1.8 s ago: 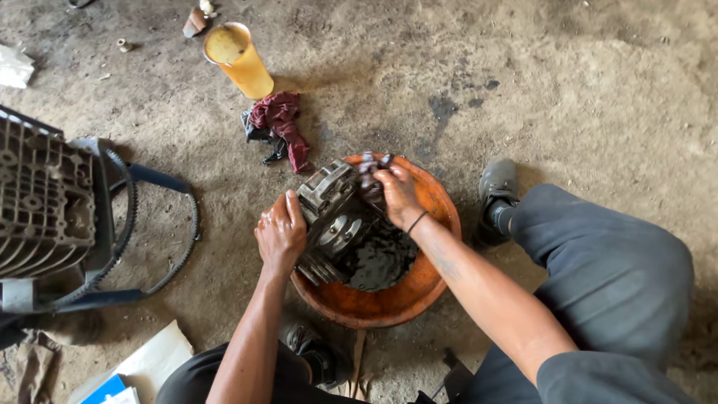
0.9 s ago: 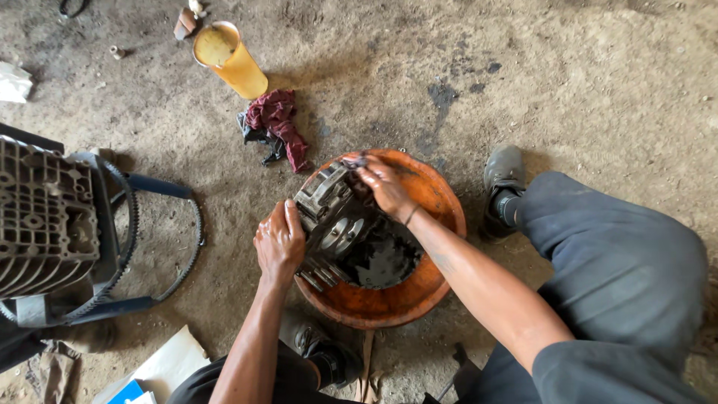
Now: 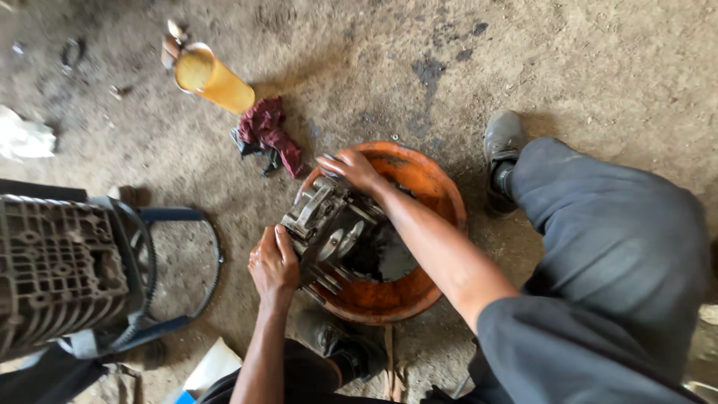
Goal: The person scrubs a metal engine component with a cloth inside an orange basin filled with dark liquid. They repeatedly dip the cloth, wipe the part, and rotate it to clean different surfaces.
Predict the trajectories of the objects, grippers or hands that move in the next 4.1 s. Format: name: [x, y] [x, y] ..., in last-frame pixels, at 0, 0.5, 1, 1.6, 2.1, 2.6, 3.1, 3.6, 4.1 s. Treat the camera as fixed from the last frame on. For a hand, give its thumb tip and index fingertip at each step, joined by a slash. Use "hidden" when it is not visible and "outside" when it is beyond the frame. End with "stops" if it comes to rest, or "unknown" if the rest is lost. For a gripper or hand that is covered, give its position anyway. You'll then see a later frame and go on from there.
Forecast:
grey metal engine casing: [329, 232] [331, 230] [333, 224] [328, 227] [319, 228] [317, 224] [320, 221] [318, 233] [314, 231]
dark wet cleaning cloth: [331, 168] [395, 209] [393, 248] [400, 218] [346, 205] [374, 225] [395, 239] [421, 238] [354, 222]
left hand: [279, 227]/[281, 240] [269, 222]/[276, 237] [276, 220]/[281, 234] [277, 216]/[281, 229] [287, 209]/[289, 212] [285, 209]/[288, 218] [284, 211]/[288, 223] [288, 210]/[290, 217] [277, 206]/[285, 209]
right hand: [319, 161]/[328, 173] [402, 208]/[406, 204] [409, 254]/[403, 244] [407, 227]/[399, 219] [350, 228]/[334, 212] [367, 243]/[373, 221] [391, 250]/[395, 230] [426, 258]/[416, 243] [352, 230]/[361, 207]

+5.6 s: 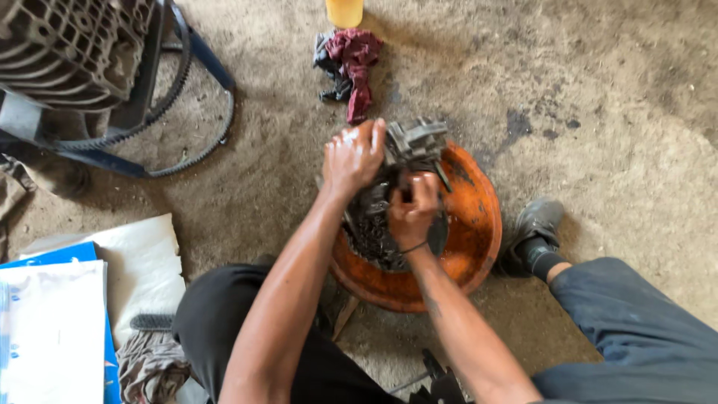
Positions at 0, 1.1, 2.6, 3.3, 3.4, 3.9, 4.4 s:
dark wet cleaning cloth: [408, 184] [360, 203] [389, 229] [403, 227] [394, 223] [398, 224] [379, 221]
left hand: [378, 131]/[373, 132] [368, 141]/[368, 125] [365, 131]/[361, 135] [369, 132]/[364, 141] [371, 130]/[367, 140] [371, 132]/[366, 138] [373, 132]/[366, 146]
right hand: [403, 187]/[412, 177] [358, 217]/[355, 210] [392, 230]/[398, 231] [408, 223]/[415, 217] [393, 221]/[402, 214] [397, 226]/[403, 221] [379, 227]/[381, 214]

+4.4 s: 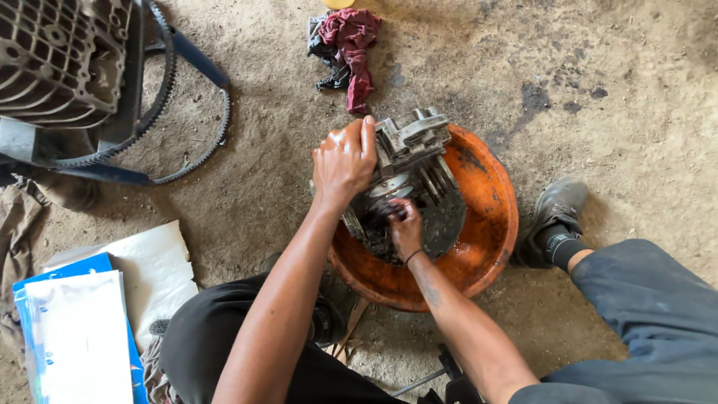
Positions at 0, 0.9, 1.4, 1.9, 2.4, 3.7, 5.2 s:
dark wet cleaning cloth: [389, 209] [396, 209] [398, 202] [387, 192] [400, 195] [420, 234] [426, 166]
left hand: [370, 121]/[365, 136] [372, 122]/[368, 134] [371, 120]/[368, 134] [369, 122]/[366, 130] [362, 124]/[358, 136] [356, 121]/[346, 132] [340, 115]/[319, 143]
right hand: [390, 215]/[392, 201] [401, 205]/[401, 193] [394, 198]/[397, 183] [392, 206]/[387, 185] [424, 185]/[406, 181] [423, 230]/[424, 209] [424, 176]/[425, 166]

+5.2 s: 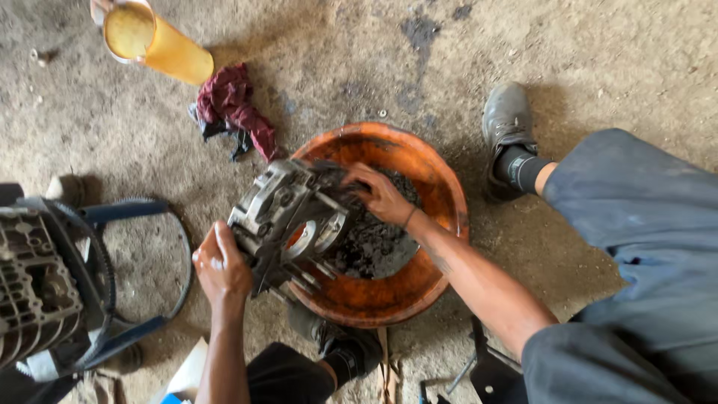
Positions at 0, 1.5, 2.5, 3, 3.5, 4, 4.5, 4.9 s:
grey metal engine casing: [294, 224] [284, 227] [289, 224] [292, 212] [295, 210] [299, 207] [287, 223] [279, 230]
dark wet cleaning cloth: [348, 185] [337, 176] [347, 170] [336, 183] [353, 156] [394, 166] [354, 184] [366, 167]
left hand: [219, 223]/[228, 249] [222, 209]/[235, 218] [231, 209]/[241, 213] [223, 205]/[238, 212] [227, 204]/[237, 210] [241, 197]/[240, 190] [241, 200]/[252, 205] [234, 202]/[246, 209]
right hand: [351, 195]/[348, 185] [342, 183]/[326, 170] [351, 178]/[338, 167] [330, 195]/[332, 169] [351, 149]/[359, 146] [400, 154]/[406, 150] [352, 187]/[340, 169] [352, 170]/[349, 153]

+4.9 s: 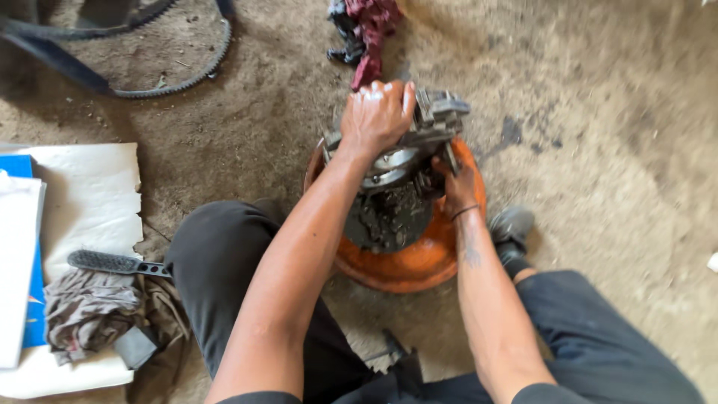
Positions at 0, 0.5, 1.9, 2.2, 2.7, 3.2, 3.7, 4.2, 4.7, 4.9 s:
dark wet cleaning cloth: [439, 168] [439, 161] [403, 214] [450, 191] [450, 166] [442, 177] [448, 170] [449, 165] [436, 176] [439, 173]
right hand: [433, 160]/[436, 148] [431, 167]/[456, 152] [405, 237]/[400, 220] [455, 197]/[451, 186] [446, 158]/[438, 158] [449, 145]/[439, 139] [458, 158]/[458, 142] [447, 161]/[442, 165] [432, 178]/[445, 165] [441, 176]/[443, 162]

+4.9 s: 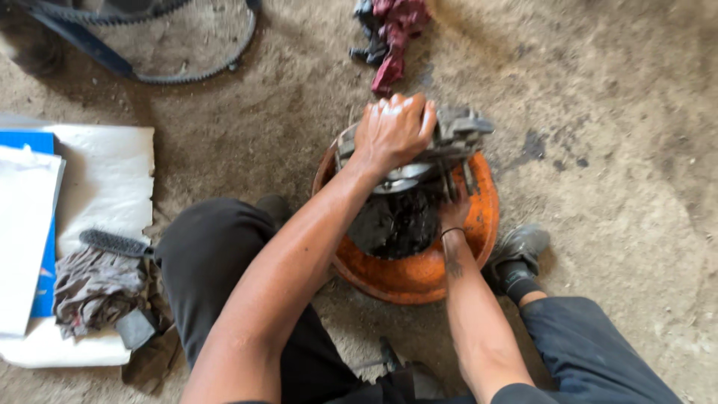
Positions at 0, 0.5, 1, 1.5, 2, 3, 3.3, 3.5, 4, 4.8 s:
grey metal engine casing: [415, 151] [413, 148] [414, 145] [414, 148] [413, 145] [413, 144] [418, 147] [423, 146] [433, 152] [420, 150]
dark wet cleaning cloth: [445, 190] [425, 195] [450, 200] [432, 201] [438, 200] [439, 202] [426, 204] [416, 209] [405, 219] [408, 186]
left hand: [432, 107]/[417, 116] [429, 102]/[416, 113] [429, 101]/[414, 111] [429, 101]/[414, 111] [429, 102]/[414, 108] [425, 102]/[412, 111] [425, 103]/[412, 109] [430, 103]/[415, 112] [432, 106]/[415, 109] [416, 88]/[388, 102]
right hand: [447, 193]/[450, 179] [413, 202]/[419, 191] [452, 194]/[478, 194] [429, 196]/[428, 187] [455, 190]/[451, 180] [437, 197]/[434, 191] [423, 197]/[423, 192] [419, 207]/[420, 203] [389, 234]/[392, 214] [408, 187]/[409, 180]

